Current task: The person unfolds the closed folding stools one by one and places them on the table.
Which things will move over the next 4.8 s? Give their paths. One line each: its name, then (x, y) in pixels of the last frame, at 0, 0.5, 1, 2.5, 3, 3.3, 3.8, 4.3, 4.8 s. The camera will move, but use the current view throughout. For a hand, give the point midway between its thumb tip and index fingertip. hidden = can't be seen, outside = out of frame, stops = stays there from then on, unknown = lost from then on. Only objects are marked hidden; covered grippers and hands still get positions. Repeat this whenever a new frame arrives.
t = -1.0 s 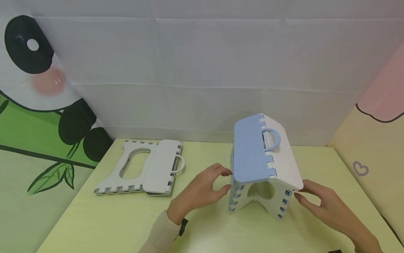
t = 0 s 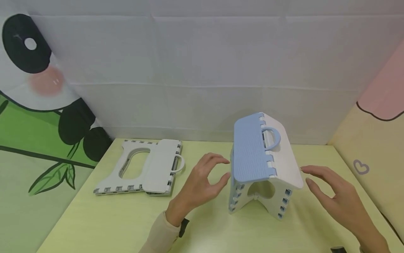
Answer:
left hand: (224, 169) (232, 169) (241, 173) (245, 175) stops
right hand: (299, 176) (295, 172) (286, 177) (282, 181) (284, 180) (284, 180) (284, 179) stops

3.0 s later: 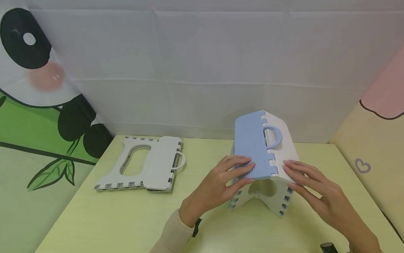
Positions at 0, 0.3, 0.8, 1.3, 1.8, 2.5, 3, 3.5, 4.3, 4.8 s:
blue and white folding stool: (264, 162) (265, 162) (265, 162) (265, 161) (266, 162) (268, 161) (274, 161) (279, 160) (289, 158) (293, 157)
right hand: (285, 179) (285, 179) (284, 178) (285, 177) (282, 176) (286, 177) (293, 176) (298, 176) (310, 173) (314, 171)

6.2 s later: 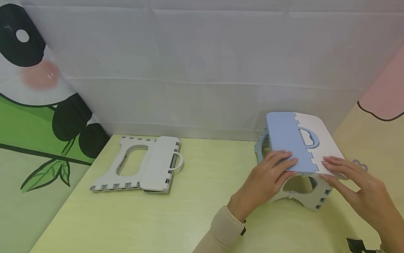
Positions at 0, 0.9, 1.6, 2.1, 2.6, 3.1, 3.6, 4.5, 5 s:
left hand: (289, 167) (288, 168) (277, 168) (269, 170) (260, 174) (247, 175) (237, 177) (222, 180) (213, 182)
right hand: (319, 173) (321, 172) (317, 173) (309, 176) (301, 179) (285, 185) (267, 188) (253, 186) (244, 182)

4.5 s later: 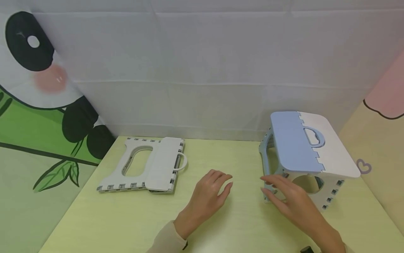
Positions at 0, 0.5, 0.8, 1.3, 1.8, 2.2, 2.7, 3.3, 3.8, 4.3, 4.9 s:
left hand: (226, 180) (217, 182) (212, 182) (202, 181) (195, 181) (189, 181) (183, 180) (176, 178) (169, 177) (162, 177) (155, 177)
right hand: (257, 186) (248, 182) (244, 180) (237, 179) (231, 178) (226, 178) (218, 177) (213, 175) (207, 175) (202, 174) (196, 173)

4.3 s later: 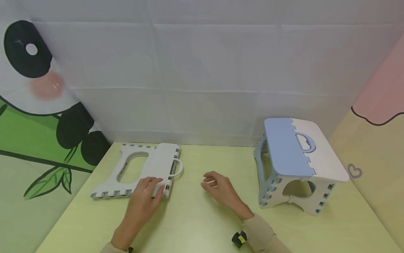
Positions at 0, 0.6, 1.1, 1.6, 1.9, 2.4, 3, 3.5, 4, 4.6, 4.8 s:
left hand: (157, 183) (150, 184) (146, 183) (141, 184) (138, 185) (133, 185) (128, 186) (126, 186) (130, 188) stops
right hand: (197, 179) (191, 179) (187, 179) (185, 178) (183, 178) (179, 177) (175, 177) (173, 176) (172, 173) stops

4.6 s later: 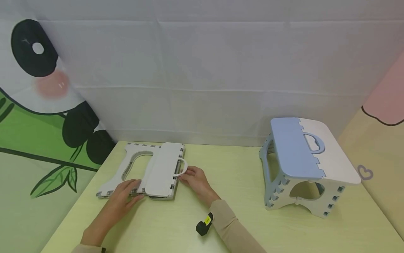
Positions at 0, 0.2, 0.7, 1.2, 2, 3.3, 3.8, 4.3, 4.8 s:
white and grey folding stool: (147, 169) (147, 169) (147, 170) (146, 170) (150, 171) (156, 174) (158, 174) (162, 175) (165, 174)
left hand: (137, 188) (136, 187) (135, 186) (134, 187) (137, 188) (143, 193) (146, 194) (151, 194) (155, 194)
right hand: (177, 172) (177, 171) (178, 169) (178, 170) (181, 170) (188, 171) (191, 170) (195, 170) (199, 169)

